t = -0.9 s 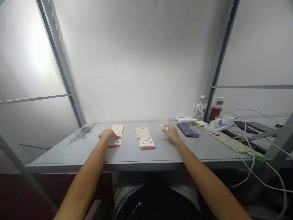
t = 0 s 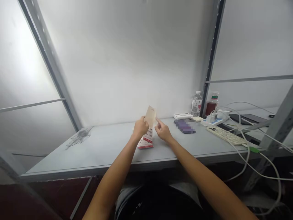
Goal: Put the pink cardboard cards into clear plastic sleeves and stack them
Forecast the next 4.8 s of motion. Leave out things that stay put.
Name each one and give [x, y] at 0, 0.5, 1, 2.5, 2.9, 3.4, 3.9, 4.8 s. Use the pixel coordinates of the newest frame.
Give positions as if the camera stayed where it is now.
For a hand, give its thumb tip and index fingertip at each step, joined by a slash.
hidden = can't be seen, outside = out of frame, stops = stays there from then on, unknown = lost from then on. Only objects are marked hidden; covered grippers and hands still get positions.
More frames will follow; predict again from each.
pink cardboard card: [149, 121] [140, 124] [145, 129] [141, 126] [140, 126] [141, 126] [140, 127] [144, 127]
clear plastic sleeve: [157, 122] [154, 126] [157, 128] [151, 125] [151, 125] [152, 124] [151, 125] [150, 127]
left hand: [146, 122]/[145, 117] [136, 122]/[132, 117] [141, 127]/[140, 120] [136, 124]/[135, 119] [135, 124]/[135, 119] [136, 123]/[136, 119] [135, 123]/[135, 120] [139, 122]/[142, 126]
right hand: [156, 126]/[156, 118] [156, 125]/[156, 117] [158, 122]/[156, 116] [155, 125]/[149, 125] [156, 125]/[150, 125] [157, 124]/[151, 125] [155, 126]/[150, 127] [152, 129]/[148, 130]

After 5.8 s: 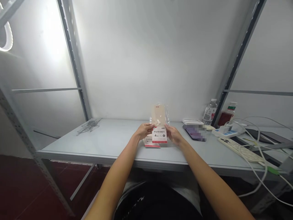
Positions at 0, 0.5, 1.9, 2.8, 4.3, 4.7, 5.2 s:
pink cardboard card: [159, 124] [158, 125] [158, 127] [158, 128] [153, 138] stops
clear plastic sleeve: [159, 123] [158, 125] [158, 127] [157, 128] [153, 138] stops
left hand: [155, 125]/[156, 127] [155, 126]/[152, 127] [156, 125]/[154, 129] [153, 123]/[154, 127] [143, 127]/[143, 128] [135, 124]/[135, 128] [153, 138]/[149, 135]
right hand: [164, 125]/[161, 128] [162, 127]/[158, 129] [160, 129]/[158, 132] [161, 130]/[157, 133] [158, 132]/[157, 135] [165, 129]/[164, 132] [158, 129]/[157, 133]

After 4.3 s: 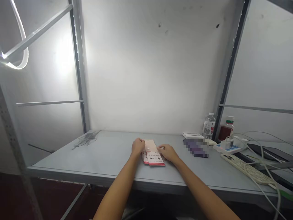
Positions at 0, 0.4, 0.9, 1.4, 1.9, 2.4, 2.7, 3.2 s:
pink cardboard card: [153, 153] [151, 153] [153, 154] [151, 150] [158, 141] [157, 144] [157, 144] [157, 141]
clear plastic sleeve: [153, 153] [151, 153] [153, 154] [151, 150] [158, 140] [157, 143] [157, 144] [156, 140]
left hand: [143, 140]/[143, 142] [135, 138]/[135, 142] [153, 154]/[149, 150] [150, 152]/[152, 149] [152, 139]/[152, 141] [150, 144]/[152, 147] [152, 142]/[152, 146] [147, 137]/[146, 131]
right hand: [158, 147]/[158, 150] [165, 143]/[164, 147] [158, 143]/[158, 148] [157, 142]/[158, 148] [156, 139]/[156, 141] [155, 141]/[156, 144] [155, 141]/[155, 144] [156, 139]/[154, 140]

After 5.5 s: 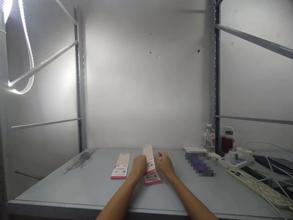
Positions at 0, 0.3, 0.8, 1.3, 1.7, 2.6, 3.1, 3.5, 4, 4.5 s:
pink cardboard card: [149, 159] [157, 159] [157, 161] [158, 163] [157, 156] [147, 153] [124, 167] stops
pink cardboard card: [152, 178] [152, 178] [152, 178] [152, 178] [152, 178] [152, 178] [152, 178] [152, 178] [157, 165] [157, 169]
clear plastic sleeve: [149, 159] [157, 158] [157, 161] [158, 162] [157, 156] [164, 156] [176, 167] [179, 169] [179, 169] hidden
clear plastic sleeve: [152, 178] [152, 178] [152, 178] [152, 178] [152, 178] [152, 178] [152, 178] [151, 177] [157, 164] [157, 169]
left hand: [147, 162]/[147, 163] [153, 159]/[153, 163] [152, 163]/[154, 167] [153, 163]/[154, 167] [147, 156]/[146, 149] [143, 151]/[142, 155] [134, 160]/[131, 158] [148, 169]/[148, 166] [151, 161]/[152, 164] [150, 165]/[152, 166]
right hand: [156, 154]/[156, 154] [156, 159]/[155, 161] [158, 162]/[159, 166] [158, 165]/[158, 168] [156, 158]/[156, 158] [168, 153]/[164, 156] [178, 160]/[179, 159] [156, 159]/[154, 163] [155, 162]/[154, 163] [157, 164]/[155, 166]

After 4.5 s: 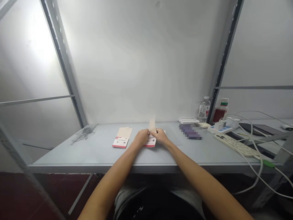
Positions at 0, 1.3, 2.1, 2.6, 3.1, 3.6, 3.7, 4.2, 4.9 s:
pink cardboard card: [152, 133] [151, 129] [135, 135] [126, 138] [128, 135] [145, 139] [142, 137] [143, 136] [140, 133]
clear plastic sleeve: [152, 133] [150, 128] [166, 135] [166, 137] [165, 138] [158, 130] [155, 133] [157, 131] [147, 134]
left hand: [147, 135]/[148, 136] [146, 126]/[148, 127] unknown
right hand: [152, 133]/[151, 135] [153, 127]/[153, 127] [171, 128]/[173, 127] [168, 131]/[173, 132] [165, 132]/[171, 135] [159, 130]/[161, 131] [157, 132]/[160, 133] [161, 129]/[159, 126] [154, 132]/[147, 132]

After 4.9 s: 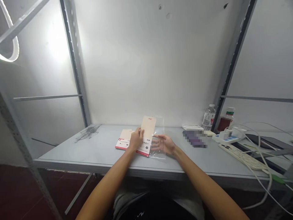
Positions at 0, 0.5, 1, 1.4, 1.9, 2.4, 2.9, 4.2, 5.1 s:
pink cardboard card: [146, 136] [146, 135] [146, 134] [146, 133] [151, 134] [152, 136] [154, 137] [153, 139] [151, 142]
clear plastic sleeve: [158, 137] [157, 136] [158, 136] [157, 136] [159, 136] [157, 136] [157, 137] [153, 137] [151, 142]
left hand: [143, 130]/[144, 130] [142, 129]/[143, 129] [142, 129]/[143, 128] [142, 129]/[143, 127] [145, 129]/[147, 125] [150, 134]/[149, 135] [151, 134]/[152, 138] [152, 135]/[151, 139] [130, 142]/[121, 140]
right hand: [158, 136]/[150, 136] [157, 135]/[149, 140] [156, 136]/[149, 141] [157, 136]/[150, 141] [153, 138]/[148, 140] [158, 133]/[154, 136] [159, 132]/[155, 135] [154, 138]/[152, 141] [169, 141]/[178, 141]

